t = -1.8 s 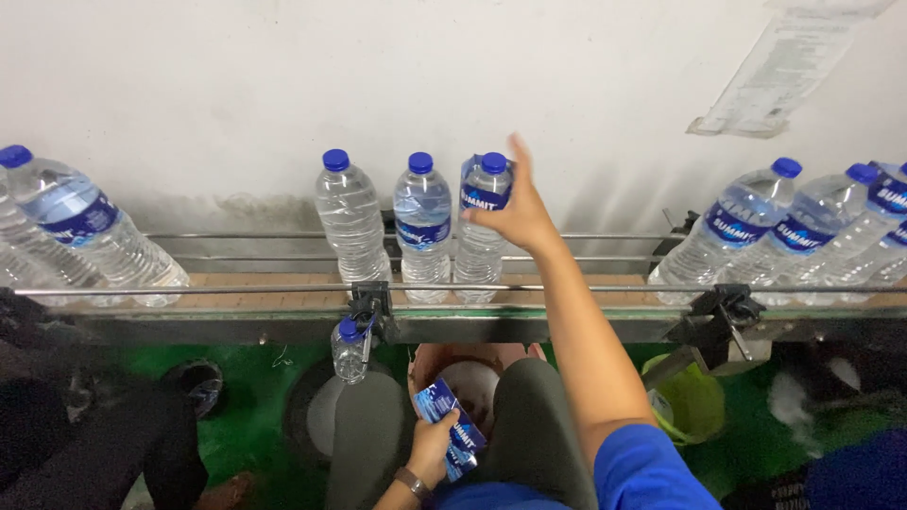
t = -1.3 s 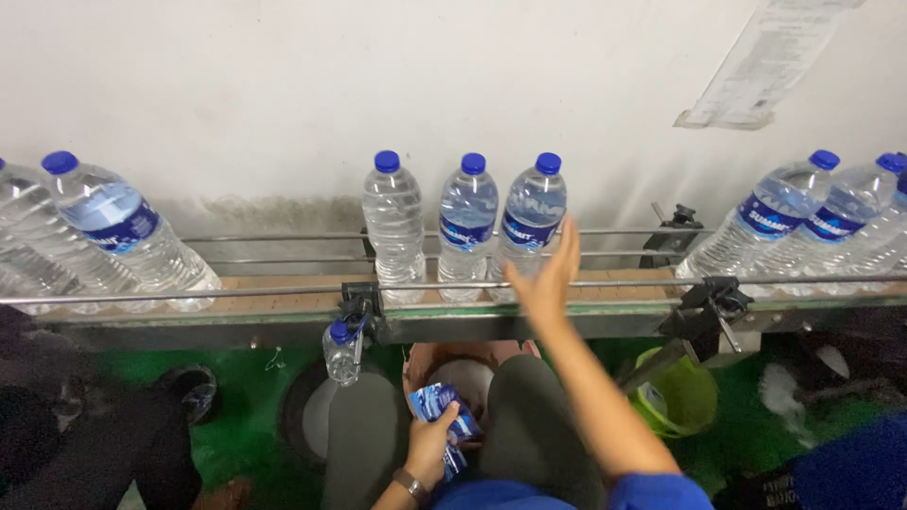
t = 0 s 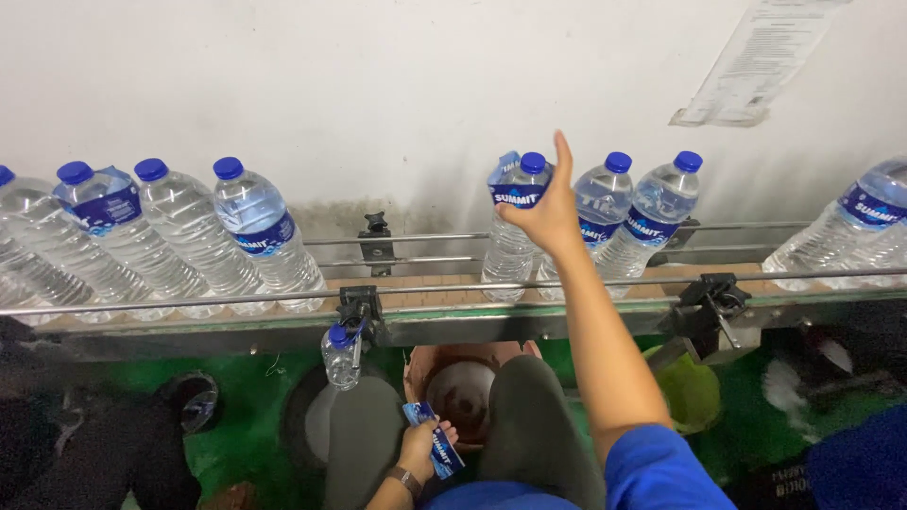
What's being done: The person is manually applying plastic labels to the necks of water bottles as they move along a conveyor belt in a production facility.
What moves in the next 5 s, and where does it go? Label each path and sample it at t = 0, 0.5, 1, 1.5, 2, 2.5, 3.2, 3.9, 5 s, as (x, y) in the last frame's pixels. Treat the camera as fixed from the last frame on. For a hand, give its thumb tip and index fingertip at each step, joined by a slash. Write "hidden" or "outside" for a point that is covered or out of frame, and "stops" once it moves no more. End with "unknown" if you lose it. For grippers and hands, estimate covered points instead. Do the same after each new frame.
stack of blue plastic labels: (434, 438) (433, 436) (434, 426) (434, 429) (439, 437) (443, 434) (445, 436) (443, 417) (448, 410)
blue plastic sleeve label: (517, 187) (615, 223) (615, 223) (615, 223) (615, 223) (615, 223) (615, 223) (615, 223) hidden
blue plastic sleeve label: hidden hidden hidden (460, 406) (417, 185) (468, 193) (563, 229) (782, 220) (782, 220)
blue plastic sleeve label: hidden hidden hidden hidden hidden hidden hidden (512, 380) (766, 172)
left hand: (435, 418)/(440, 417) (432, 418)/(441, 417) (450, 414)/(444, 416) (442, 404)/(444, 412) (439, 418)/(447, 414) (454, 420)/(453, 418) (453, 419)/(452, 421) (459, 397)/(459, 400) (456, 384)/(463, 384)
right hand: (498, 207)/(559, 132) (547, 264)/(620, 236) (464, 400)/(472, 379) (459, 404)/(457, 404) (417, 190)/(426, 183) (450, 207)/(496, 128) (514, 234)/(595, 182) (496, 396)/(497, 397) (476, 349)/(474, 353)

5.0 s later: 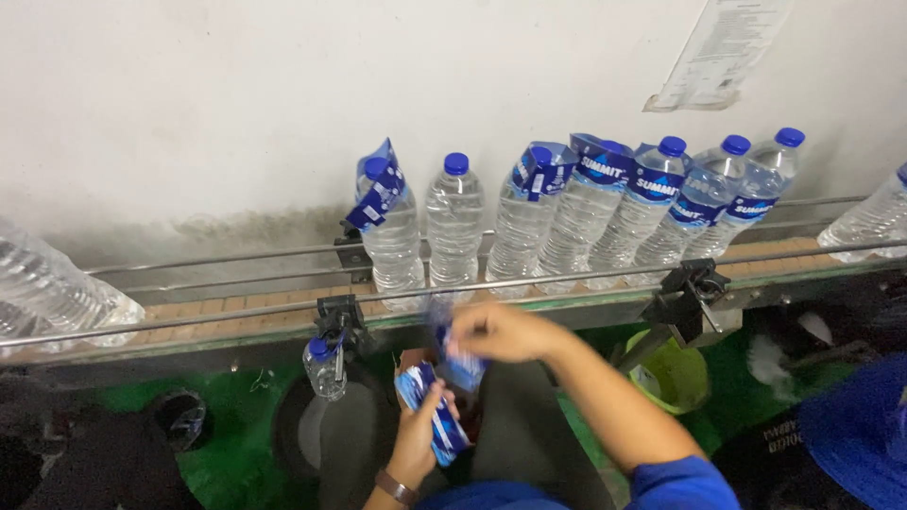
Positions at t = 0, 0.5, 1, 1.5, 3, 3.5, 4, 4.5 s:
stack of blue plastic labels: (432, 412) (438, 437) (428, 438) (426, 440) (417, 439) (425, 436) (432, 406) (438, 353)
blue plastic sleeve label: (456, 340) (519, 174) (597, 196) (666, 217) (843, 217) stops
blue plastic sleeve label: hidden hidden hidden hidden hidden (437, 420) (473, 302) (525, 180)
left hand: (438, 385)/(446, 384) (449, 419)/(450, 417) (436, 419)/(438, 425) (432, 420)/(435, 428) (428, 421)/(433, 423) (437, 413)/(437, 416) (436, 375)/(446, 380) (454, 333)/(438, 326)
right hand: (452, 350)/(451, 355) (482, 200)/(488, 154) (530, 203)/(606, 154) (575, 218)/(660, 169) (601, 298)/(610, 290) (445, 406)/(445, 396) (469, 317)/(468, 315) (508, 212)/(540, 129)

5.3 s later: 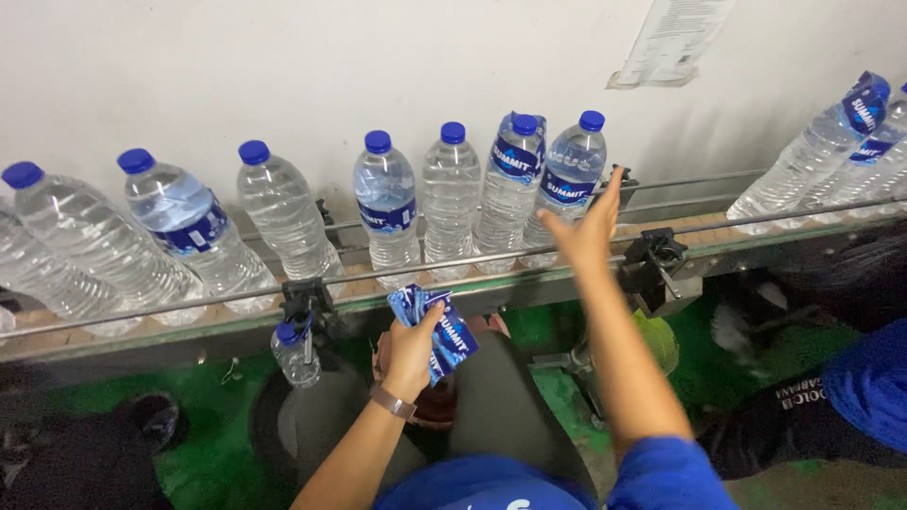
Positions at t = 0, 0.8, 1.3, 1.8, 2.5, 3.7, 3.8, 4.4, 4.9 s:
stack of blue plastic labels: (434, 331) (438, 349) (430, 345) (432, 339) (429, 360) (439, 368) (443, 369) (442, 377) (421, 366)
blue plastic sleeve label: hidden (540, 125) (600, 126) (882, 60) stops
blue plastic sleeve label: hidden hidden hidden (492, 243) (566, 132) (801, 112) stops
blue plastic sleeve label: hidden hidden hidden hidden hidden (594, 115) (549, 124) (592, 182) (630, 179)
left hand: (449, 306)/(431, 304) (451, 331)/(446, 322) (437, 315)/(437, 327) (442, 307)/(446, 314) (443, 335)/(426, 320) (439, 347)/(447, 338) (451, 343)/(458, 344) (452, 351)/(445, 347) (427, 335)/(414, 328)
right hand: (531, 230)/(605, 176) (542, 143)/(544, 135) (585, 126)/(603, 97) (494, 265)/(495, 268) (543, 159)/(592, 93) (561, 136)/(567, 140) (533, 147)/(547, 138) (558, 190)/(645, 140) (457, 322)/(469, 337)

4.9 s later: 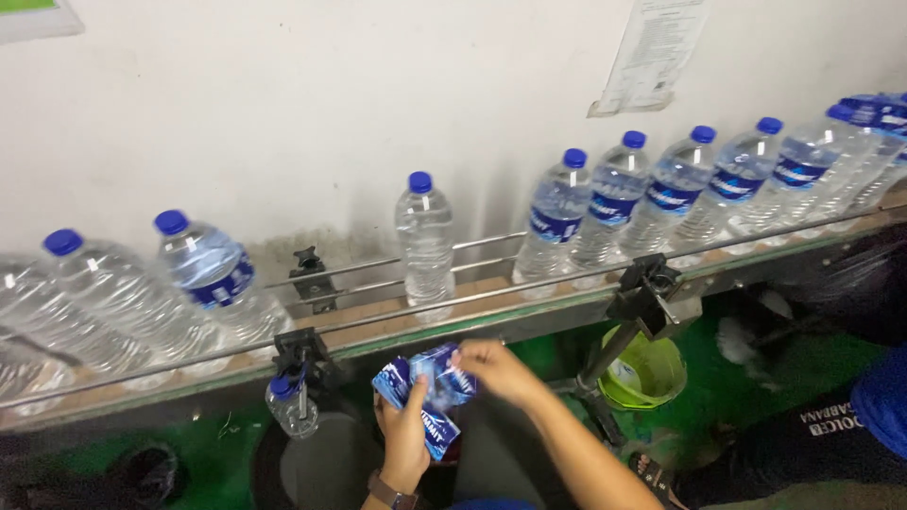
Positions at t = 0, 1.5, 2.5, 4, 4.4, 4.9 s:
stack of blue plastic labels: (417, 407) (409, 414) (401, 424) (414, 426) stops
blue plastic sleeve label: (442, 375) (767, 182) stops
blue plastic sleeve label: hidden (413, 391) (371, 224) (564, 230) stops
blue plastic sleeve label: hidden hidden hidden hidden (407, 300) (470, 202)
left hand: (420, 374)/(408, 366) (415, 380)/(406, 375) (401, 399)/(393, 393) (416, 395)/(393, 389) (417, 392)/(407, 399) (421, 403)/(399, 395)
right hand: (451, 359)/(464, 374) (424, 391)/(424, 373) (394, 227)/(446, 150) (478, 312)/(513, 272) (465, 289)/(460, 292) (485, 203)/(498, 145)

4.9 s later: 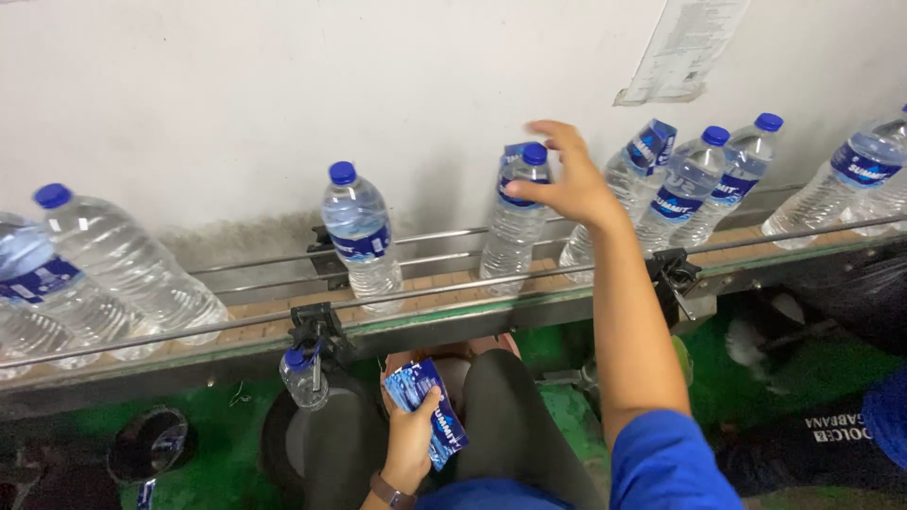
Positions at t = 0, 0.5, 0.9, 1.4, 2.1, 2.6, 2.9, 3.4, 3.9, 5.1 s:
stack of blue plastic labels: (427, 411) (432, 409) (431, 415) (422, 427) (409, 430) (416, 429) (418, 430) (418, 429) (422, 428) (427, 430)
blue plastic sleeve label: (523, 177) (582, 207) (623, 185) (694, 203) (694, 203) (694, 203) (694, 203) (694, 203) (694, 203) hidden
blue plastic sleeve label: hidden hidden hidden hidden (419, 399) (365, 200) (411, 202) (675, 198) stops
blue plastic sleeve label: hidden hidden hidden hidden hidden hidden hidden hidden (414, 326) (547, 203)
left hand: (433, 385)/(411, 375) (439, 386)/(438, 391) (440, 394)/(441, 397) (436, 406)/(435, 414) (415, 400)/(420, 406) (426, 408)/(426, 404) (423, 407)/(423, 410) (425, 402)/(421, 401) (427, 394)/(426, 401) (434, 409)/(431, 407)
right hand: (511, 187)/(527, 128) (542, 216)/(623, 164) (572, 197)/(660, 151) (489, 341)/(502, 315) (443, 398)/(447, 406) (397, 196)/(395, 160) (437, 215)/(467, 131) (485, 252)/(561, 198) (442, 342)/(442, 344) (532, 196)/(623, 145)

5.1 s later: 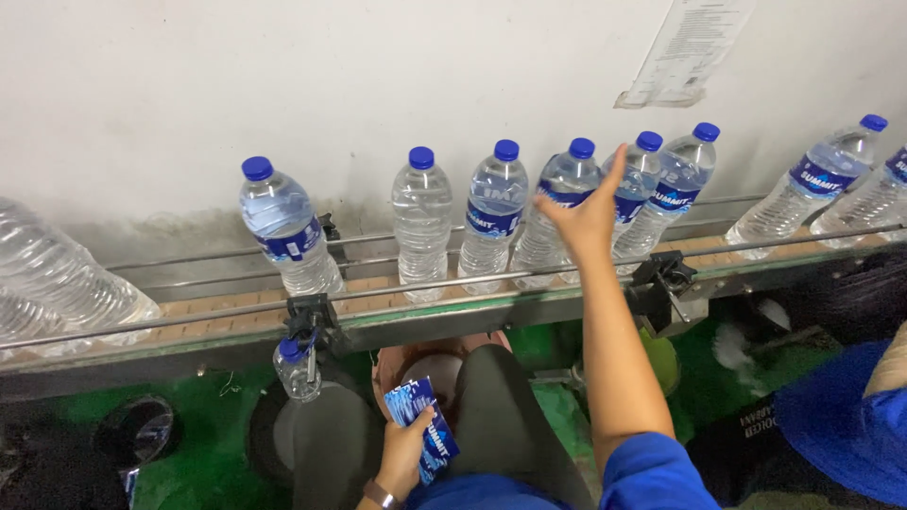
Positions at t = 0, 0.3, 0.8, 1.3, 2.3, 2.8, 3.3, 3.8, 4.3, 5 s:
blue plastic sleeve label: (564, 194) (584, 204) (622, 203) (806, 186) (806, 186) (806, 186) (806, 186) hidden hidden hidden
blue plastic sleeve label: hidden hidden hidden (467, 381) (653, 182) (731, 199) stops
blue plastic sleeve label: hidden hidden hidden hidden hidden (428, 398) (449, 145) (483, 180) (530, 219) (604, 215)
left hand: (429, 406)/(426, 403) (434, 404)/(428, 400) (433, 400)/(426, 407) (439, 392)/(446, 403) (438, 404)/(432, 403) (428, 393)/(425, 388) (423, 403)/(426, 395) (423, 402)/(413, 394) (437, 407)/(432, 406) (422, 407)/(425, 403)
right hand: (535, 193)/(627, 145) (557, 197)/(646, 163) (599, 205)/(686, 178) (480, 396)/(476, 403) (612, 194)/(698, 149) (435, 401)/(431, 377) (437, 155)/(443, 156) (463, 213)/(492, 133) (506, 237)/(575, 171) (517, 228)/(507, 228)

